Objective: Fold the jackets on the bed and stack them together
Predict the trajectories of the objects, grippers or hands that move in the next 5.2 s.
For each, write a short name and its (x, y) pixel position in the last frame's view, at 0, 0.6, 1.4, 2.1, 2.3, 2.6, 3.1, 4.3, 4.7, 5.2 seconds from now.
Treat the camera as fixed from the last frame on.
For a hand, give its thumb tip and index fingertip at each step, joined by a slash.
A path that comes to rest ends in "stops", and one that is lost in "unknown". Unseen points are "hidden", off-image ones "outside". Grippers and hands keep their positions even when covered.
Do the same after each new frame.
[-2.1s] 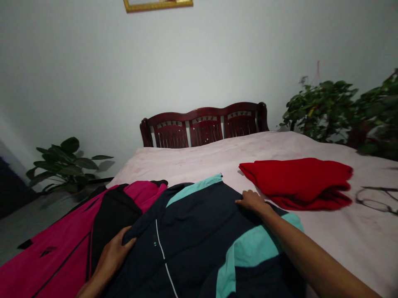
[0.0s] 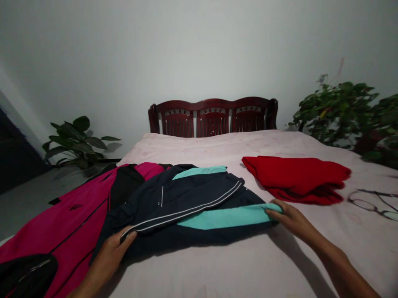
navy jacket with teal panels and white stripes: (185, 210) (182, 215) (183, 216) (183, 213) (183, 214) (183, 214) (217, 216) (214, 227) stops
left hand: (139, 229)/(143, 227) (128, 242)/(132, 244) (140, 245)/(145, 231) (121, 243)/(122, 242) (122, 248)/(126, 251) (124, 272)/(132, 247) (155, 250)/(168, 241) (192, 237)/(194, 219) stops
right hand: (266, 208)/(271, 213) (250, 205)/(252, 206) (242, 190)/(247, 190) (253, 189)/(255, 190) (255, 214)/(256, 212) (245, 203)/(248, 203) (287, 211)/(284, 210) (248, 217)/(251, 205) stops

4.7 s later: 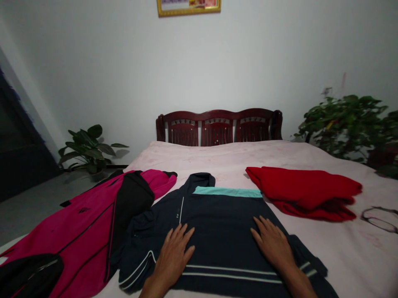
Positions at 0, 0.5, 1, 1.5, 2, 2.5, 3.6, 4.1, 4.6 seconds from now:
navy jacket with teal panels and white stripes: (216, 238) (216, 238) (216, 238) (216, 238) (216, 238) (216, 238) (215, 229) (213, 231) (211, 228)
right hand: (253, 230)/(255, 219) (253, 230)/(255, 219) (254, 230)/(255, 219) (253, 230)/(254, 220) (253, 230)/(254, 220) (263, 230)/(265, 220) (248, 203)/(240, 201) (240, 204)/(235, 199) (215, 187)/(214, 185)

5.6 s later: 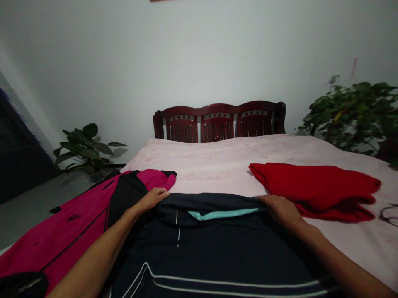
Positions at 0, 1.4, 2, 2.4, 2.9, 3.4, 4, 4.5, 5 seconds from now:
navy jacket with teal panels and white stripes: (218, 248) (218, 254) (216, 255) (213, 255) (217, 255) stops
left hand: (173, 193)/(165, 200) (183, 215)/(181, 215) (177, 214)/(174, 212) (178, 205)/(175, 206) (175, 220)/(170, 219) (186, 223)/(187, 216) (191, 218)/(196, 216) (187, 224)/(188, 227) (171, 224)/(168, 228)
right hand: (268, 204)/(256, 197) (279, 217)/(264, 207) (254, 233)/(237, 224) (210, 222)/(212, 211) (196, 255)/(194, 240) (258, 221)/(255, 213) (281, 210)/(282, 211) unknown

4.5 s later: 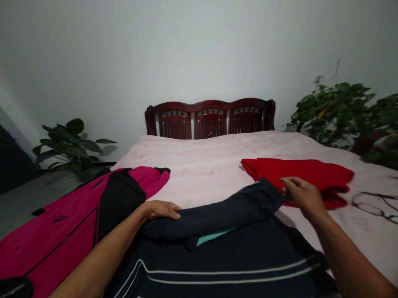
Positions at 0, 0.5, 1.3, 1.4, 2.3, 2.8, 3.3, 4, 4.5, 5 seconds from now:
left hand: (182, 218)/(183, 221) (166, 219)/(163, 223) (170, 208)/(170, 204) (179, 220)/(181, 211) (186, 236)/(185, 228) (184, 266)/(188, 253) (195, 203)/(195, 199) (197, 201)/(198, 201) (177, 209)/(179, 199) (159, 215)/(164, 204)

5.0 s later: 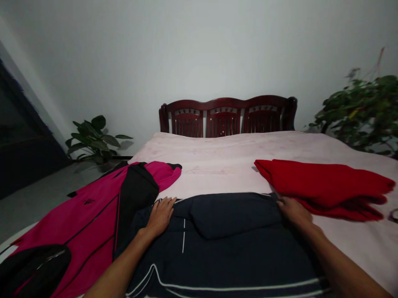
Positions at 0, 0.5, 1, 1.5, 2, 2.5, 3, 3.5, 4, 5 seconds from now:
left hand: (171, 208)/(176, 199) (179, 223)/(183, 207) (142, 215)/(140, 214) (138, 211)/(141, 200) (210, 232)/(206, 213) (202, 230)/(200, 212) unknown
right hand: (280, 199)/(280, 197) (239, 213)/(239, 200) (251, 212)/(254, 200) (253, 214)/(257, 205) (247, 229)/(248, 213) (266, 225)/(266, 212) (268, 225)/(267, 213) stops

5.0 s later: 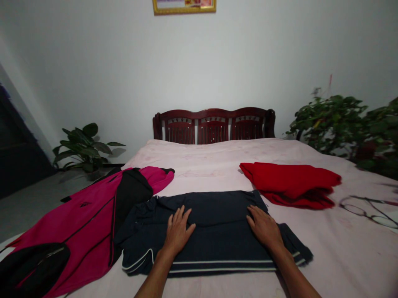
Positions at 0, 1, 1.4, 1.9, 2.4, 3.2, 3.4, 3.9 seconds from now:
navy jacket with teal panels and white stripes: (211, 232) (211, 232) (211, 232) (207, 230) (207, 230) (210, 231) (210, 230) (199, 227)
right hand: (249, 216)/(248, 208) (250, 216)/(248, 209) (261, 216)/(265, 218) (261, 209)/(261, 207) (263, 203)/(269, 204) (259, 205)/(262, 211) (262, 207)/(260, 212) (231, 193)/(229, 193)

